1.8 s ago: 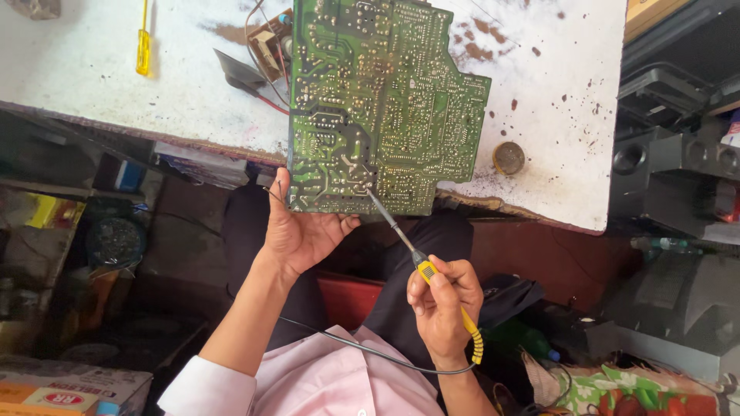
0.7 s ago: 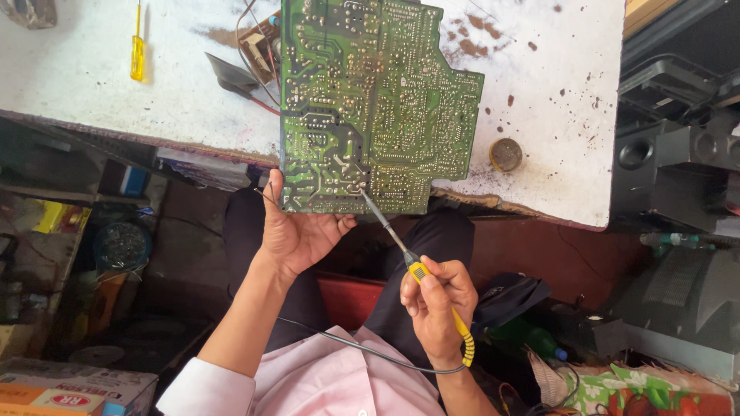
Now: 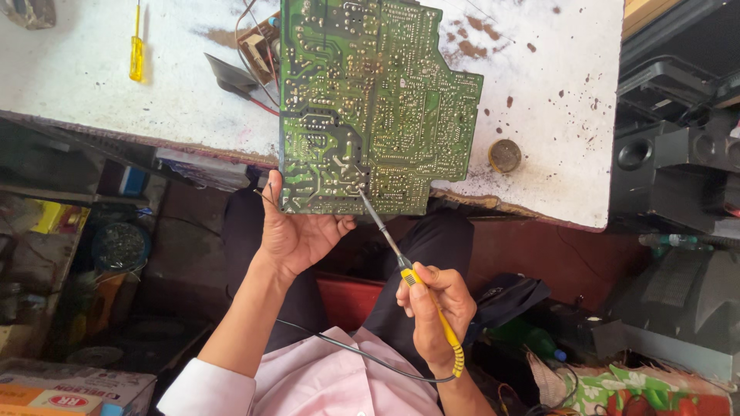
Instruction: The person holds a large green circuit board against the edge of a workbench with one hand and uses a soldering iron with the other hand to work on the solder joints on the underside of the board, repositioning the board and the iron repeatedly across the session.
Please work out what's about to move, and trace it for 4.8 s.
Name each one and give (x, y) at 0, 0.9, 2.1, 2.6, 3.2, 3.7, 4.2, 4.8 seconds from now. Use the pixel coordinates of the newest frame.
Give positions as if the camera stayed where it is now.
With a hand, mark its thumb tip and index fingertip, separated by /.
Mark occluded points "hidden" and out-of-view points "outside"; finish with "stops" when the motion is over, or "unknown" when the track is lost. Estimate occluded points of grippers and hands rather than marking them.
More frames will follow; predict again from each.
large green circuit board: (373, 106) (341, 95) (303, 94) (298, 109) (285, 104) (273, 81) (256, 73) (246, 88)
yellow-handled soldering iron: (412, 277) (383, 270) (322, 275) (323, 292) (325, 288) (332, 257) (321, 251) (304, 270)
left hand: (267, 169)/(336, 167) (230, 158)/(300, 156) (194, 157)/(266, 156) (185, 175)/(256, 169) (170, 171)/(244, 164) (153, 148)/(231, 144) (136, 140)/(217, 139) (127, 157)/(215, 158)
right hand: (418, 286)/(416, 271) (392, 278)/(389, 264) (326, 280)/(328, 264) (328, 299)/(330, 285) (332, 297)/(332, 280) (348, 259)/(337, 255) (339, 252)/(321, 248) (317, 273)/(308, 264)

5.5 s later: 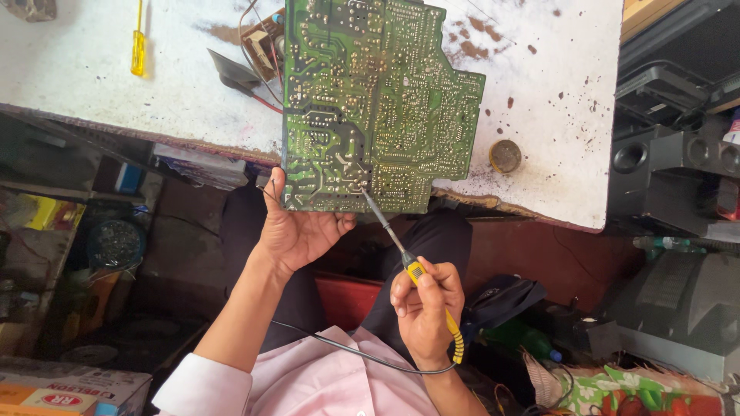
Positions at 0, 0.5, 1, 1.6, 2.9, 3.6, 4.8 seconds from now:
large green circuit board: (376, 104) (377, 96) (371, 88) (368, 87) (367, 97) (359, 99) (359, 95)
yellow-handled soldering iron: (415, 272) (421, 260) (418, 253) (417, 254) (410, 265) stops
left hand: (269, 165)/(339, 169) (268, 156)/(336, 157) (260, 149)/(328, 148) (257, 148)/(326, 148) (256, 160)/(328, 161) (246, 163)/(320, 162) (244, 160)/(317, 156)
right hand: (427, 277)/(419, 267) (435, 264)/(424, 258) (430, 258)/(425, 245) (430, 258)/(423, 245) (420, 270)/(415, 259) (417, 273)/(412, 265) (425, 268)/(417, 261)

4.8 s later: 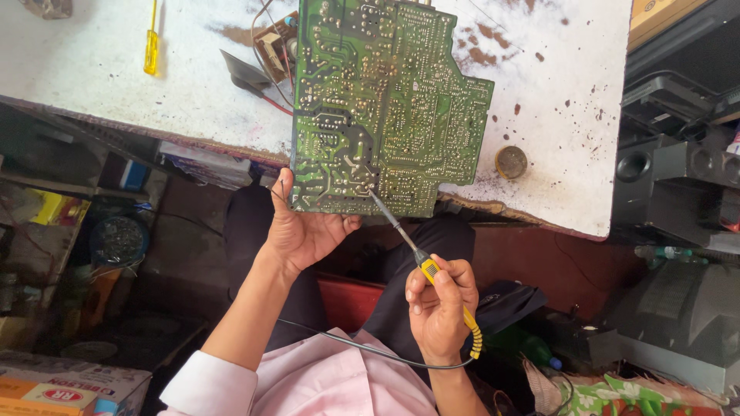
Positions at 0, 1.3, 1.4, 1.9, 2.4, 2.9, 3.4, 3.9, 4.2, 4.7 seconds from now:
large green circuit board: (386, 109) (382, 110) (383, 112) (384, 110) (384, 110) (384, 111) (389, 113) (385, 113) (385, 129) (392, 149)
yellow-handled soldering iron: (430, 270) (423, 272) (423, 273) (422, 272) (422, 271) (422, 272) (425, 271) (422, 272) (445, 285) (537, 277)
left hand: (277, 167)/(343, 164) (275, 168)/(339, 167) (275, 169)/(340, 167) (276, 168)/(342, 167) (278, 169)/(343, 168) (278, 170)/(343, 168) (284, 170)/(346, 168) (282, 169)/(344, 169) (286, 185)/(346, 177) (305, 200)/(361, 189)
right hand: (443, 272)/(435, 266) (435, 275)/(428, 268) (434, 276)/(428, 269) (432, 277)/(428, 267) (434, 275)/(428, 268) (433, 276)/(427, 270) (437, 275)/(430, 270) (431, 275)/(427, 267) (459, 292)/(452, 283) (553, 279)/(539, 275)

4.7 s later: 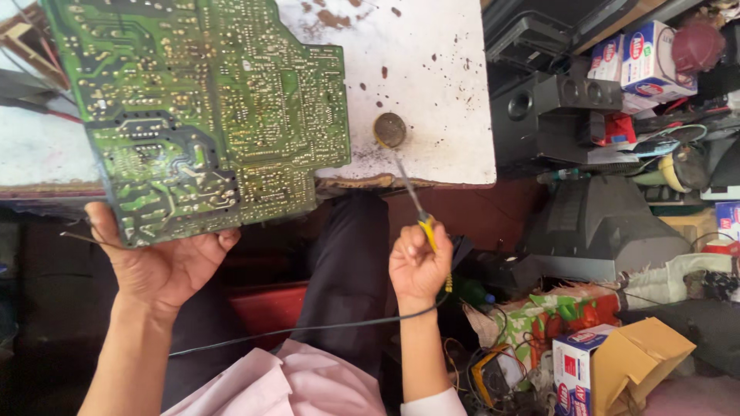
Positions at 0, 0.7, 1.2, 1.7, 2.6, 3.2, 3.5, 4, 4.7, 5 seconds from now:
large green circuit board: (206, 116) (199, 123) (173, 127) (164, 130) (163, 131) (159, 127) stops
yellow-handled soldering iron: (428, 229) (403, 267) (278, 293) (235, 319) (221, 328) (215, 326) (217, 324) (233, 321) (252, 307) (253, 303)
left hand: (74, 210)/(183, 177) (63, 232)/(171, 193) (45, 229)/(149, 201) (39, 236)/(146, 204) (37, 236)/(148, 208) (34, 232)/(146, 204) (36, 232)/(145, 202) (36, 233)/(144, 204) (33, 232)/(141, 200) (29, 229)/(142, 200)
right hand: (444, 226)/(429, 226) (422, 270)/(408, 264) (289, 295)/(285, 282) (243, 322)/(241, 309) (227, 331)/(227, 316) (222, 329)/(223, 316) (222, 329)/(225, 316) (236, 329)/(240, 313) (262, 312)/(259, 298) (265, 307)/(259, 294)

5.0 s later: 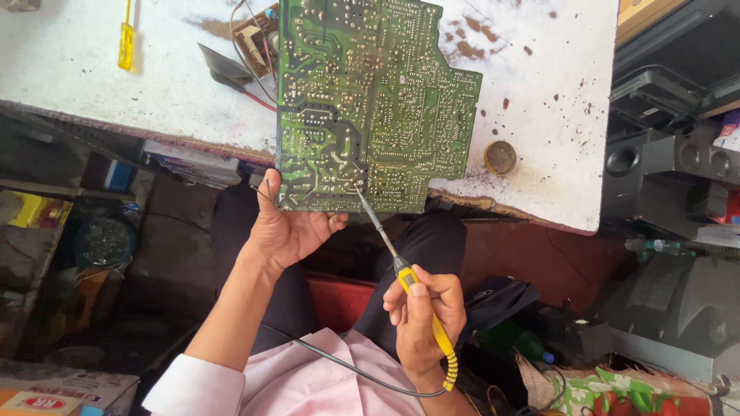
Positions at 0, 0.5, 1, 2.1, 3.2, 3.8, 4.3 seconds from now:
yellow-handled soldering iron: (408, 278) (412, 274) (402, 277) (447, 285) (484, 271) (428, 260) (425, 258)
left hand: (264, 168)/(333, 166) (263, 167)/(331, 163) (268, 168)/(332, 163) (272, 168)/(338, 168) (283, 171)/(349, 168) (269, 163)/(335, 158) (271, 159)/(334, 156)
right hand: (419, 285)/(415, 272) (426, 279)/(420, 271) (411, 282)/(409, 274) (464, 290)/(453, 285) (500, 276)/(488, 266) (441, 261)/(431, 256) (436, 262)/(429, 253)

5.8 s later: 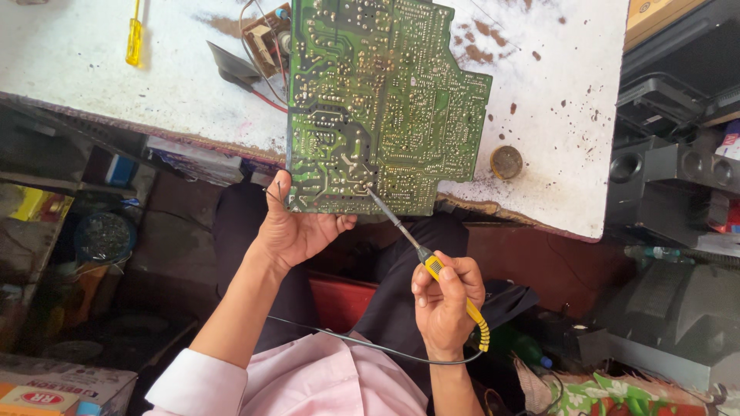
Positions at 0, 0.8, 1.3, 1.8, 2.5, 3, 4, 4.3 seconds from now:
large green circuit board: (382, 105) (382, 104) (382, 104) (382, 104) (383, 103) (384, 104) (372, 117) (371, 121)
yellow-handled soldering iron: (435, 267) (438, 261) (433, 268) (430, 268) (428, 271) (424, 274) (549, 280) (558, 276)
right hand: (448, 269)/(439, 261) (452, 262)/(442, 259) (446, 271)/(437, 264) (443, 271)/(435, 266) (440, 274)/(433, 269) (434, 279)/(430, 269) (569, 285)/(551, 279) (575, 282)/(561, 275)

